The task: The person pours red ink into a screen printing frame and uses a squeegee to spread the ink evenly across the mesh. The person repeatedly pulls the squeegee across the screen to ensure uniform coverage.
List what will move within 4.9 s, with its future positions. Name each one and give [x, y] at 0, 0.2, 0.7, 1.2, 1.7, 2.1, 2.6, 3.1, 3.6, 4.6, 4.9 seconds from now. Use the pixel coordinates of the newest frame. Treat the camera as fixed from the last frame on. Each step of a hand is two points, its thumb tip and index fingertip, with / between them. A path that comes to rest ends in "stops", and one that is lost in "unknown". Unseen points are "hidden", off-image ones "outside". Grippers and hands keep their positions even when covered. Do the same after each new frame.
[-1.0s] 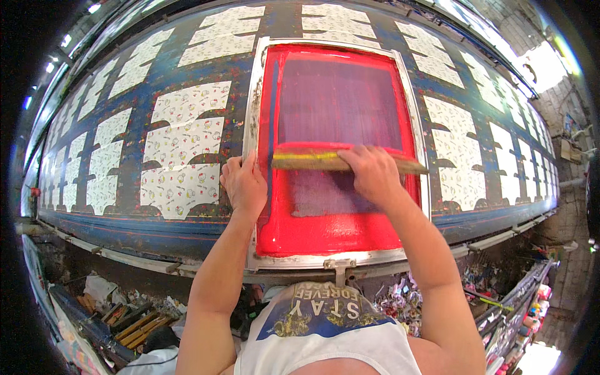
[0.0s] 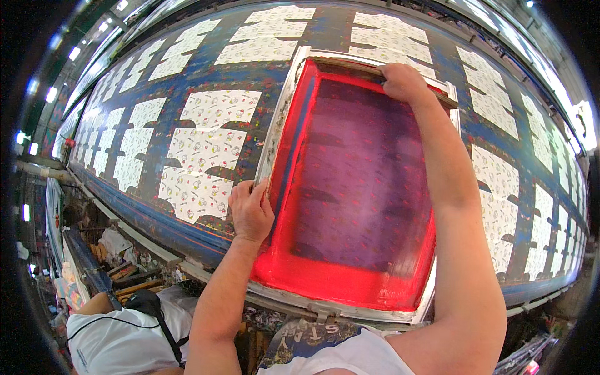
wooden squeegee with yellow paint marks: [382, 79] [377, 95] [374, 207] [363, 260] [325, 261] [337, 277] [337, 277] [337, 277] [337, 277] [337, 277] [431, 284]
screen printing frame with red-edged mesh: [354, 178] [353, 185] [359, 177] [360, 175] [359, 183] [361, 185] [363, 183] [412, 189] [470, 208] [479, 221] [480, 218]
left hand: [266, 193]/[265, 179] [266, 192]/[267, 178] [268, 182]/[268, 173] [279, 185]/[274, 171] [268, 179]/[266, 174] [260, 184]/[256, 169] [260, 189]/[257, 172] [290, 181]/[288, 167] [399, 215]/[398, 205] [425, 227]/[426, 221] [426, 226]/[427, 207]
right hand: [389, 83]/[381, 76] [384, 102]/[377, 95] [372, 238]/[357, 226] [354, 312]/[339, 293] [379, 319]/[374, 310] [428, 280]/[442, 260] [428, 282]/[434, 267] [466, 280]/[471, 268] [505, 279]/[507, 271] [502, 297]/[509, 287] [479, 321]/[480, 313]

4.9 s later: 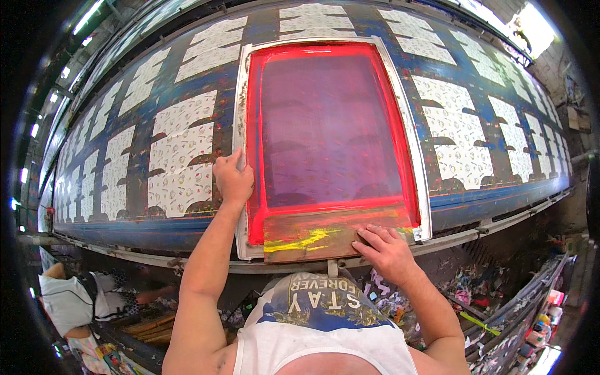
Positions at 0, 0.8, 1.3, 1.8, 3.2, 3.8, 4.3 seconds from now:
wooden squeegee with yellow paint marks: [337, 234] [355, 225] [341, 140] [324, 58] [341, 226] [343, 236] [343, 236]
left hand: [245, 166]/[239, 150] [255, 153]/[247, 145] [251, 156]/[244, 150] [250, 163]/[240, 153] [208, 178]/[240, 183] [362, 349]/[374, 349] [386, 332]/[397, 328]
right hand: [367, 256]/[355, 244] [362, 242]/[342, 225] [343, 143]/[329, 132] [325, 57]/[316, 53] [361, 237]/[340, 220] [448, 239]/[461, 238] unknown

